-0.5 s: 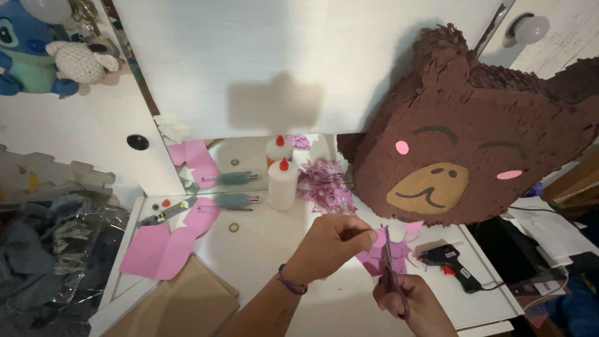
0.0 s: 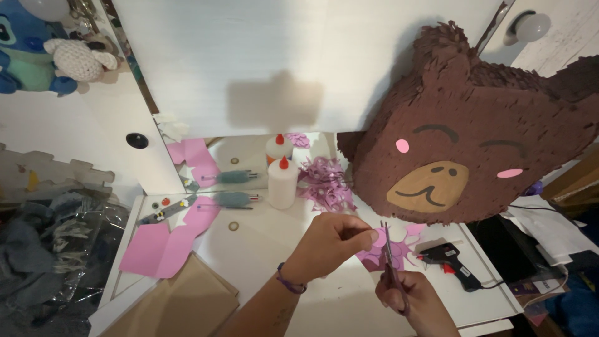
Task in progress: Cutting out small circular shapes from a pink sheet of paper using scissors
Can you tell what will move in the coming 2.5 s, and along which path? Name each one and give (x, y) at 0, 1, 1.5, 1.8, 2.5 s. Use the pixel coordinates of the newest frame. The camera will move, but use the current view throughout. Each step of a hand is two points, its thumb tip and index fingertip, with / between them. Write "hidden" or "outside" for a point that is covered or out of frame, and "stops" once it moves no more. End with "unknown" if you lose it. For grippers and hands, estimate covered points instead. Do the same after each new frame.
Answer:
left hand: (373, 235)/(366, 250) (376, 241)/(348, 252) (369, 235)/(365, 251) (370, 237)/(369, 252) (368, 234)/(361, 248)
right hand: (394, 306)/(396, 301) (391, 305)/(394, 301) (383, 299)/(392, 301) (388, 302)/(392, 299) (383, 294)/(392, 299)

